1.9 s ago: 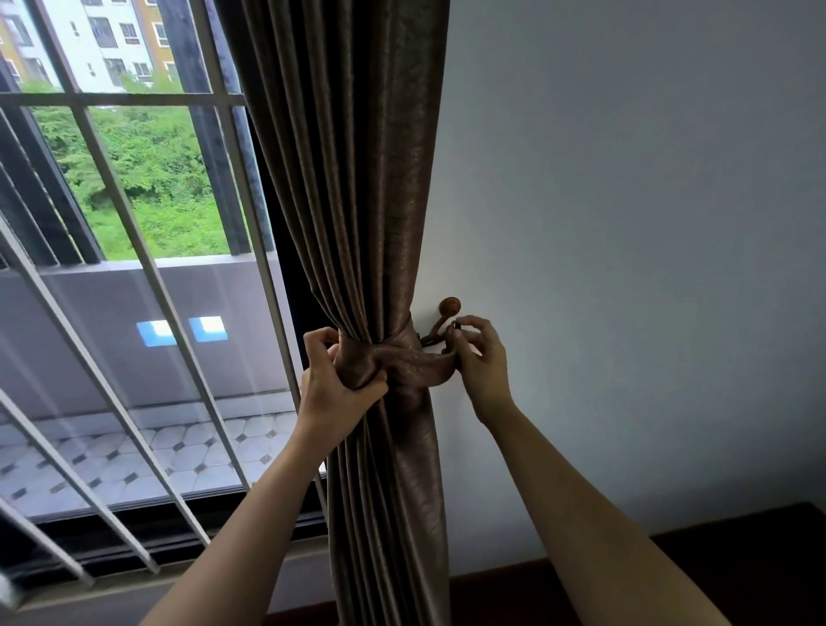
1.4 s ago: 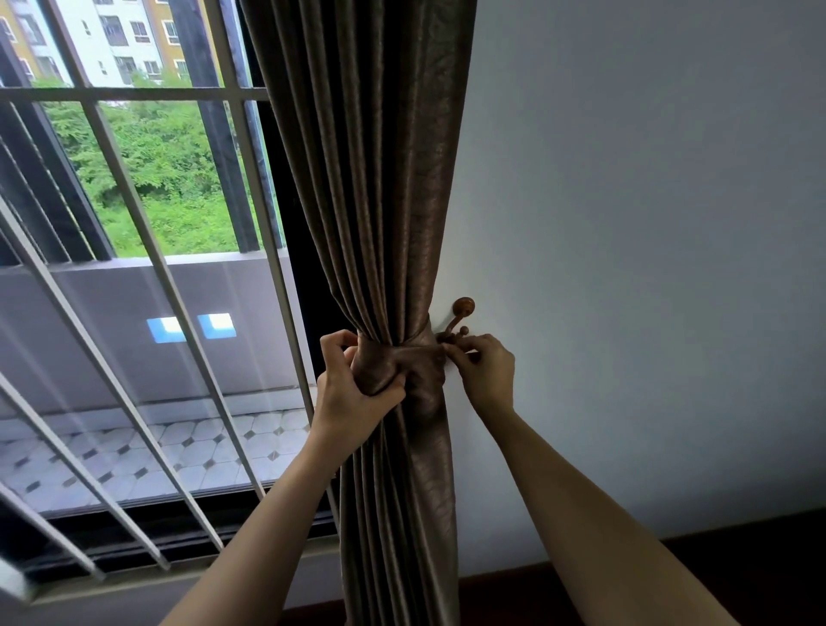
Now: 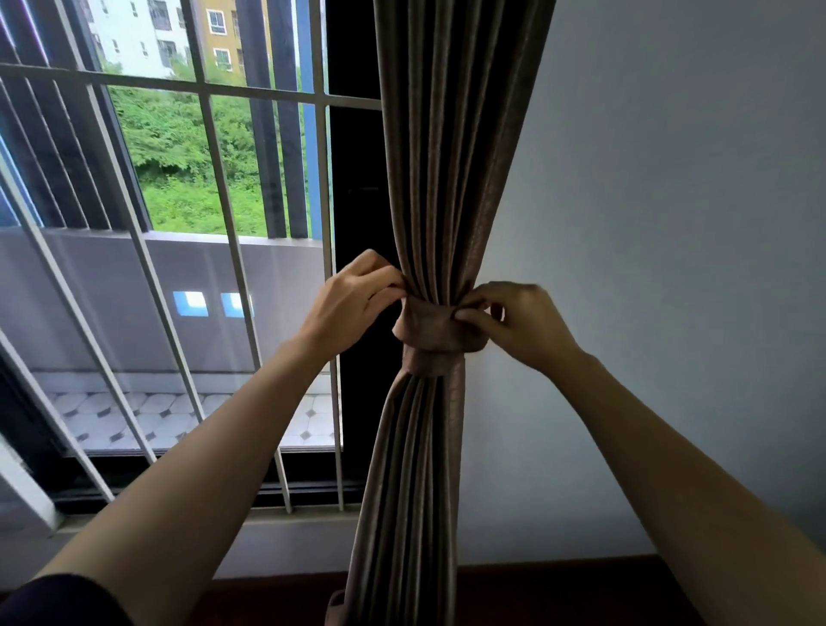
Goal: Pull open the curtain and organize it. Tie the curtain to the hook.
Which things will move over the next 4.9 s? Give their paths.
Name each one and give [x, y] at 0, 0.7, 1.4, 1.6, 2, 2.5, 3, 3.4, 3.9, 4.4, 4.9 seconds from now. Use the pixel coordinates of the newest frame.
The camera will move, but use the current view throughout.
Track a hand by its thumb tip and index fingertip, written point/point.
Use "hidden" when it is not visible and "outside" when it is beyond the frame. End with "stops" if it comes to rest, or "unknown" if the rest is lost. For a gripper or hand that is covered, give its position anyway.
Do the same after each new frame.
brown pleated curtain: [439, 252] [445, 254] [444, 267] [455, 274] [435, 275] [444, 276] [422, 276] [422, 276] hidden hidden hidden
brown fabric tieback: [436, 329] [441, 346] [439, 358] [444, 370] [435, 358] [435, 358] [435, 358] hidden hidden hidden hidden
left hand: [402, 287]/[404, 289] [406, 362]/[404, 374] [408, 357]/[411, 368] [412, 368]/[412, 374] [384, 419]/[392, 394] [383, 413]/[381, 412] [263, 360]/[260, 335] [95, 320]/[83, 304] outside unknown
right hand: [456, 317]/[459, 309] [460, 369]/[452, 371] [475, 356]/[464, 359] [476, 367]/[467, 372] [436, 415]/[437, 408] [438, 413]/[451, 413] [289, 383]/[304, 345] [140, 346]/[154, 307] outside outside outside

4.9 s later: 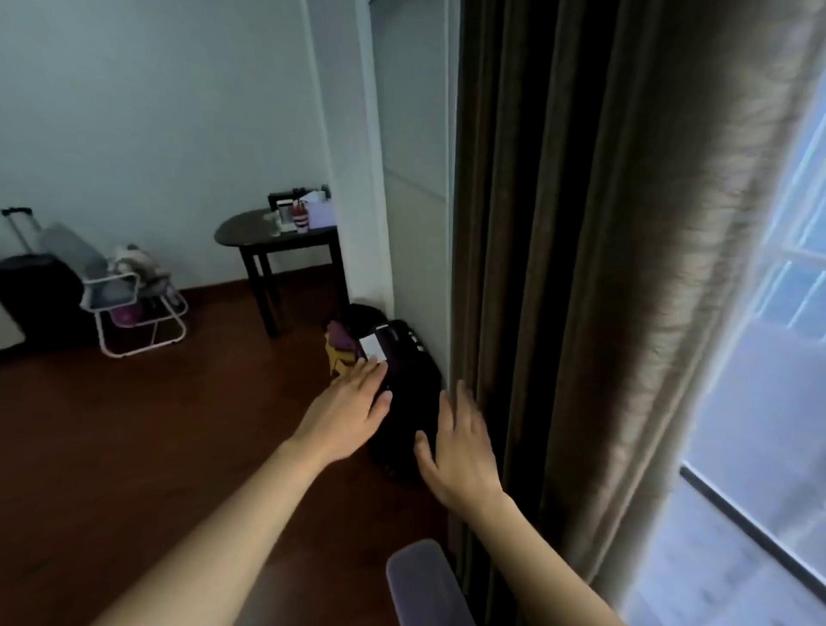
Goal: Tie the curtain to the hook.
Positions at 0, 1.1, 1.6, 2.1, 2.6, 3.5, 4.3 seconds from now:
brown pleated curtain: [594, 284] [589, 231] [595, 273] [603, 273] [591, 274] [630, 289] [611, 302]
left hand: [390, 385]/[384, 351] [472, 210]/[486, 178] [447, 266]/[477, 245] [453, 274]/[455, 277] [458, 272]/[455, 274] [474, 289]/[467, 284] [468, 283]/[459, 283]
right hand: [422, 427]/[447, 385] [451, 242]/[488, 216] [446, 324]/[480, 301] [433, 338]/[460, 314] [469, 290]/[490, 270] [449, 354]/[471, 348] [464, 364]/[498, 328]

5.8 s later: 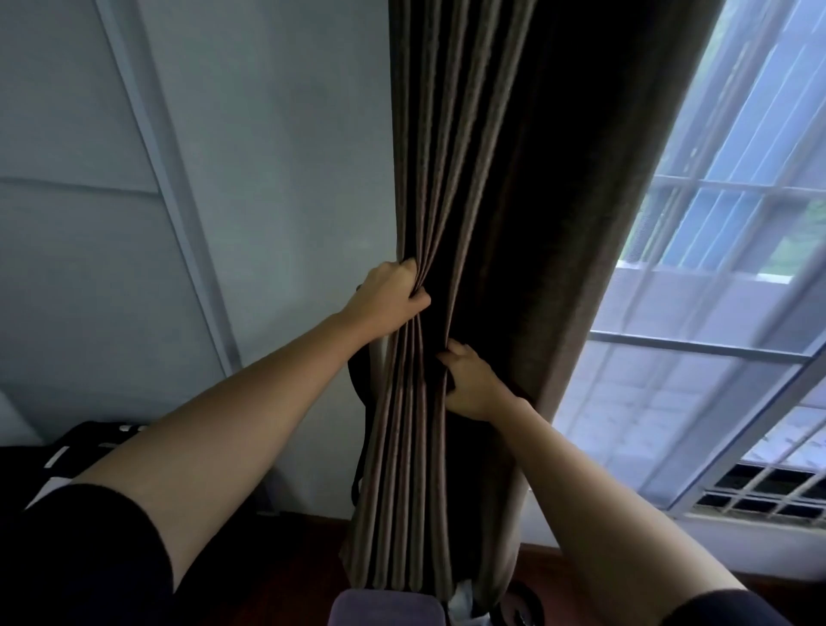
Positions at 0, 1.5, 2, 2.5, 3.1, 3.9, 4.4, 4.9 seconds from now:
brown pleated curtain: [490, 278] [452, 268] [447, 258] [425, 252] [429, 263] [420, 255] [362, 260] [302, 244]
left hand: [423, 290]/[412, 294] [436, 289]/[423, 286] [457, 292]/[434, 286] [410, 302]/[387, 268] [400, 315]/[415, 279] [418, 303]/[399, 273] [392, 301]/[358, 276] [322, 271]/[293, 262]
right hand: [431, 397]/[426, 358] [461, 368]/[452, 317] [423, 379]/[425, 315] [459, 257]/[444, 248] [476, 250]/[428, 253] [423, 334]/[405, 330] [352, 331]/[333, 322] [355, 350]/[350, 355]

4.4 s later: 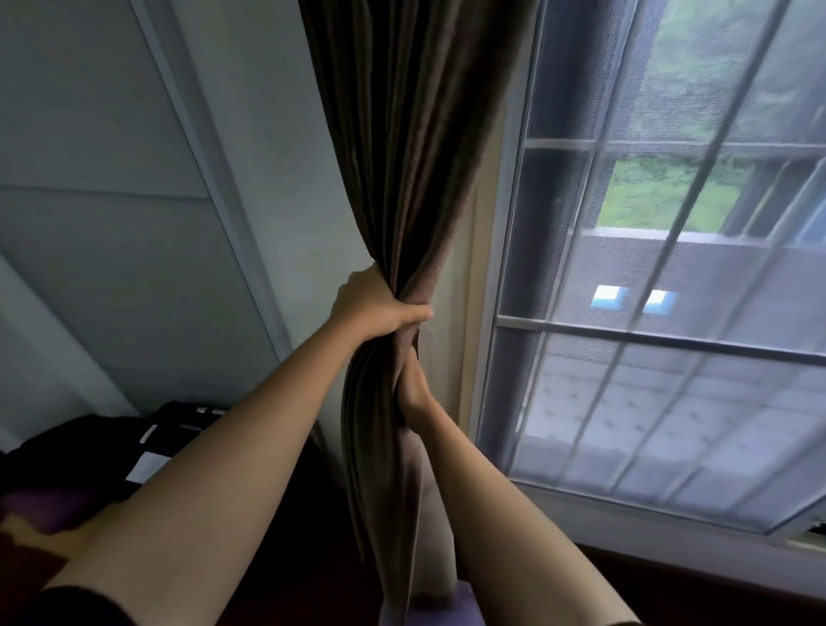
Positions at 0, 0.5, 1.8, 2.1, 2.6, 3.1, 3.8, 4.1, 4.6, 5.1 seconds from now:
brown pleated curtain: [407, 265] [342, 251] [483, 252] [507, 243] [512, 238] [520, 240] [508, 253] [510, 253] [514, 253] [517, 263]
brown fabric tieback: hidden [413, 387] [540, 347] [576, 372] [499, 351] [448, 359] [449, 378] [461, 379] [480, 378] [462, 370]
left hand: [437, 314]/[402, 282] [363, 280]/[334, 270] [496, 286]/[458, 274] [525, 280]/[484, 269] [534, 290]/[506, 264] [533, 301]/[513, 273] [459, 321]/[465, 291] [457, 377]/[465, 358] [473, 372]/[474, 375] [437, 364]/[430, 360]
right hand: [396, 341]/[377, 330] [403, 352]/[399, 356] [533, 353]/[549, 348] [541, 363]/[535, 345] [511, 363]/[494, 365] [452, 340]/[495, 340] [470, 359]/[514, 306] [465, 365]/[497, 317] [477, 324]/[494, 311] [490, 329]/[505, 312]

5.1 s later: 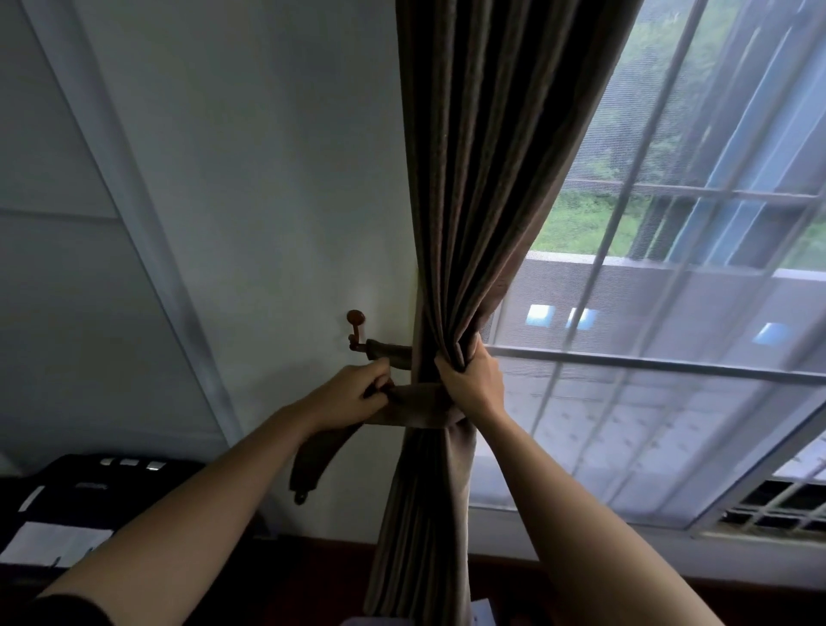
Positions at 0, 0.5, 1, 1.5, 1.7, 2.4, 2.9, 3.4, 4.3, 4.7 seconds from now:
brown pleated curtain: [462, 290] [464, 291] [461, 293] [456, 297] [453, 294] [458, 299] [454, 304] [442, 308] [449, 307] [447, 300]
brown fabric tieback: [413, 405] [423, 406] [424, 399] [425, 413] [432, 403] [440, 407] [441, 423] [432, 430] [437, 420] [436, 414]
left hand: [385, 395]/[378, 392] [397, 410]/[395, 400] [405, 364]/[415, 361] [420, 368]/[430, 356] [420, 357]/[427, 344] [428, 366]/[435, 350] [426, 358]/[436, 357] [420, 373]/[436, 372] [426, 370]/[427, 374] [415, 357]/[411, 367]
right hand: [438, 357]/[452, 339] [439, 359]/[453, 337] [434, 373]/[449, 348] [414, 381]/[463, 321] [424, 346]/[476, 283] [466, 398]/[460, 348] [459, 381]/[459, 349] [445, 393]/[440, 349] [478, 394]/[467, 367] [485, 381]/[472, 358]

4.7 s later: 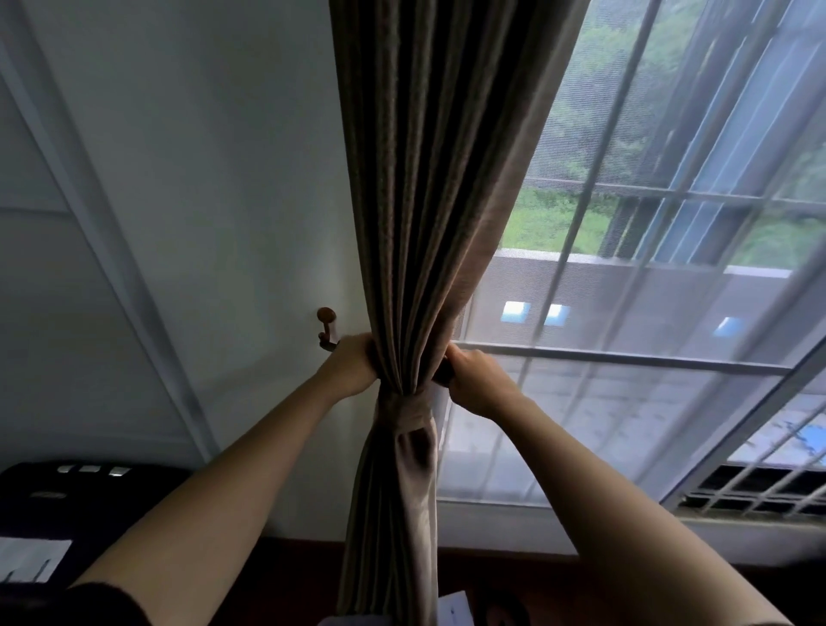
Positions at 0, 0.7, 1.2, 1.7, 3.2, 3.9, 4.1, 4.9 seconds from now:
brown fabric tieback: [405, 410] [409, 408] [426, 403] [393, 421] [381, 406] [360, 359] stops
left hand: [384, 354]/[381, 364] [388, 355]/[386, 372] [402, 353]/[405, 344] [384, 377]/[397, 382] [359, 408]/[358, 408] [329, 330]/[315, 320] [331, 333]/[321, 316] [331, 347]/[329, 334]
right hand: [454, 377]/[442, 354] [450, 390]/[448, 378] [467, 421]/[424, 394] [375, 470]/[404, 402] [382, 371]/[407, 349] [373, 340]/[420, 333] [370, 341]/[420, 333] [368, 338]/[411, 331]

